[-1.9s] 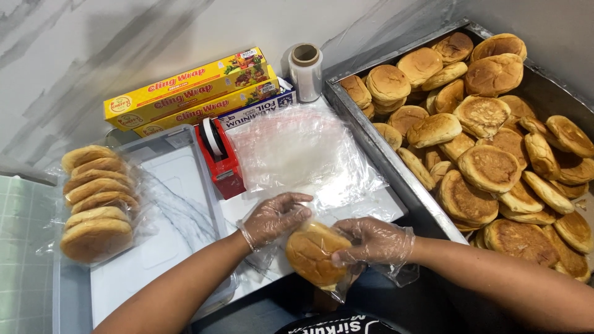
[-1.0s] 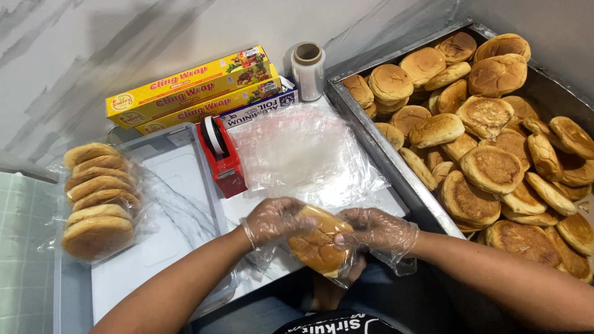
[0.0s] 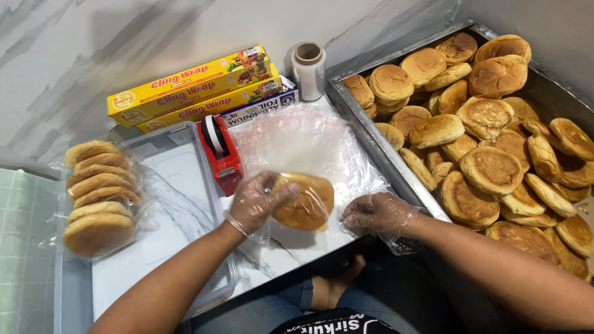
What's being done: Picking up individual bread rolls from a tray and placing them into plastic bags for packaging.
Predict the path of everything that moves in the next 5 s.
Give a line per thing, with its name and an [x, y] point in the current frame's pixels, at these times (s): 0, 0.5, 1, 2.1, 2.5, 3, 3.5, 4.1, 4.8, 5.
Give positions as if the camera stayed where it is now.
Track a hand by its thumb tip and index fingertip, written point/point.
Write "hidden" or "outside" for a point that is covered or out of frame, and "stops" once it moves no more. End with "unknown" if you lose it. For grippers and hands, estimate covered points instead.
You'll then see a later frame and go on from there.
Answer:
bagged squarish bread roll with creased top: [303, 202] [158, 181] [108, 214] [65, 263] [92, 258] [118, 253] [106, 226] [249, 210] [305, 214] [309, 216]
left hand: [299, 185]/[288, 181] [131, 169]/[127, 148] [78, 205]/[63, 198] [77, 252]/[81, 233] [128, 236]/[128, 212] [119, 269]/[121, 236] [109, 243]/[104, 232] [261, 216]/[255, 197] [304, 205]/[300, 194] [306, 209]/[306, 197]
right hand: [342, 223]/[340, 217] [349, 215]/[347, 215] [352, 214]/[347, 214] [353, 213]/[348, 212] [350, 210]/[348, 204] [353, 215]/[347, 214] [353, 213]/[347, 212] [340, 242]/[323, 214] [345, 224]/[339, 193] [344, 222]/[335, 200]

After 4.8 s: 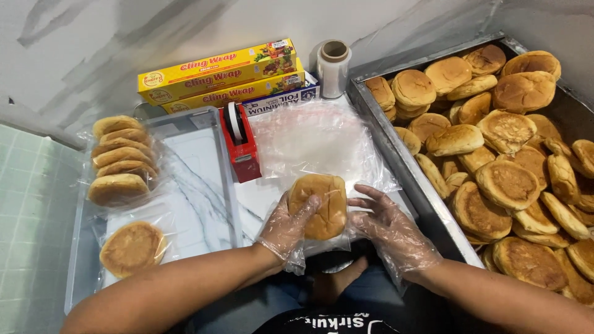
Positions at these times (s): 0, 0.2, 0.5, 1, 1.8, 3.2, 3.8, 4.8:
bagged squarish bread roll with creased top: [317, 206] [321, 209] [327, 214] [319, 210] [121, 261] [122, 207] [236, 217] [321, 207]
left hand: [318, 197]/[313, 187] [319, 201]/[319, 190] [332, 211]/[334, 192] [329, 207]/[323, 210] [130, 269]/[135, 249] [132, 217]/[127, 196] [239, 214]/[238, 200] [319, 192]/[311, 181]
right hand: [356, 220]/[352, 189] [355, 218]/[348, 196] [350, 224]/[347, 193] [347, 226]/[350, 178] [352, 225]/[348, 219] [350, 223]/[348, 219] [340, 264]/[326, 221] [349, 219]/[366, 178]

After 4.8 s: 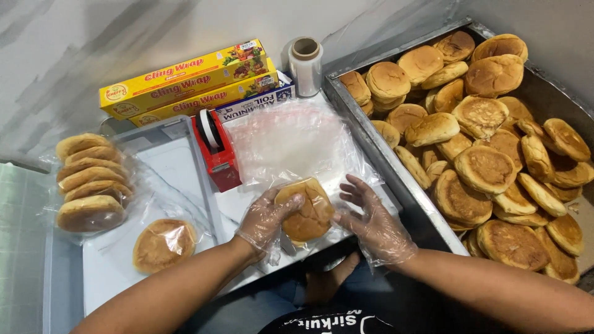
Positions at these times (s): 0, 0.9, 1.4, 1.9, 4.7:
bagged squarish bread roll with creased top: [303, 211] [306, 227] [308, 241] [308, 246] [118, 217]
left hand: [299, 197]/[292, 185] [317, 226]/[325, 209] [324, 237]/[314, 218] [325, 245]/[319, 230] [93, 212]/[117, 193]
right hand: [332, 221]/[346, 178] [324, 244]/[308, 213] [320, 220]/[319, 204] [331, 212]/[328, 212] [348, 194]/[344, 193]

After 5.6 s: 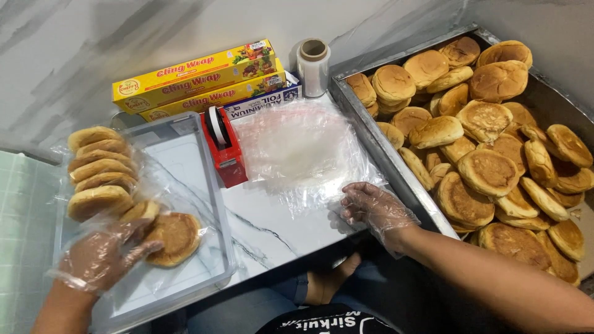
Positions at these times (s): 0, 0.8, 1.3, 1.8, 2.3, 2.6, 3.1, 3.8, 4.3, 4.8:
bagged squarish bread roll with creased top: [133, 221] [115, 210] [104, 215] stops
bagged round bread roll with browned base: [172, 238] [172, 238] [172, 238] [171, 251] [170, 204] [195, 163] [320, 208] [345, 181] [321, 197] [316, 205]
left hand: [152, 248]/[155, 209] [144, 241]/[137, 200] [181, 271]/[159, 209] [179, 254]/[167, 230] [174, 191]/[174, 190] [188, 160]/[190, 152] [315, 204]/[305, 189] [292, 171]/[247, 149] [306, 198]/[305, 191] [308, 192]/[307, 182]
right hand: [348, 193]/[346, 192] [348, 193]/[344, 191] [346, 196]/[344, 192] [346, 195]/[344, 193] [345, 192]/[343, 190] [345, 190]/[341, 188] [337, 204]/[338, 192] [346, 199]/[345, 163] [330, 216]/[322, 189] [335, 202]/[332, 190]

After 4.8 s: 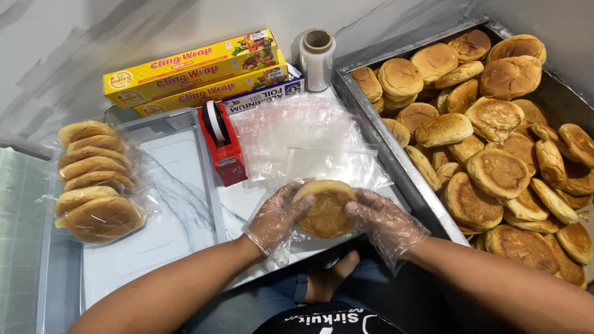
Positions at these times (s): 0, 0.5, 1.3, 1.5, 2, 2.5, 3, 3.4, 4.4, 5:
bagged round bread roll with browned base: [325, 208] [325, 209] [320, 199] [322, 202] [345, 195] [332, 202] [329, 215] [330, 215] [331, 210] [329, 205]
left hand: [317, 194]/[313, 182] [294, 176]/[307, 173] [304, 190]/[306, 166] [328, 219]/[316, 168] [321, 194]/[282, 152] [313, 191]/[310, 178] [313, 187]/[314, 189] [312, 183]/[314, 185] [304, 180]/[307, 187] [301, 178]/[297, 185]
right hand: [344, 204]/[340, 190] [348, 189]/[339, 185] [346, 204]/[358, 171] [332, 240]/[336, 182] [355, 196]/[360, 168] [348, 201]/[345, 179] [355, 192]/[345, 188] [361, 191]/[347, 190] [370, 182]/[363, 190] [375, 175]/[370, 187]

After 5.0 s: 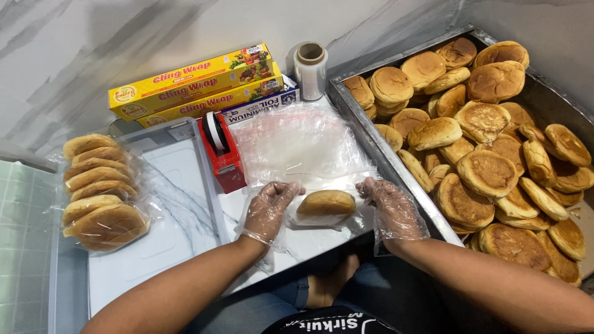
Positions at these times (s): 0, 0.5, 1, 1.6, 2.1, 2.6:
bagged round bread roll with browned base: [326, 207] [326, 207] [328, 212] [323, 220] [335, 258] [174, 282]
left hand: [298, 182]/[295, 189] [285, 182]/[284, 192] [289, 197]/[280, 185] [298, 204]/[295, 187] [337, 274]/[339, 246] [171, 292]/[166, 268]
right hand: [369, 177]/[365, 189] [369, 178]/[372, 194] [359, 195]/[373, 190] [335, 231]/[326, 206] [331, 266]/[335, 238] [329, 278]/[320, 233]

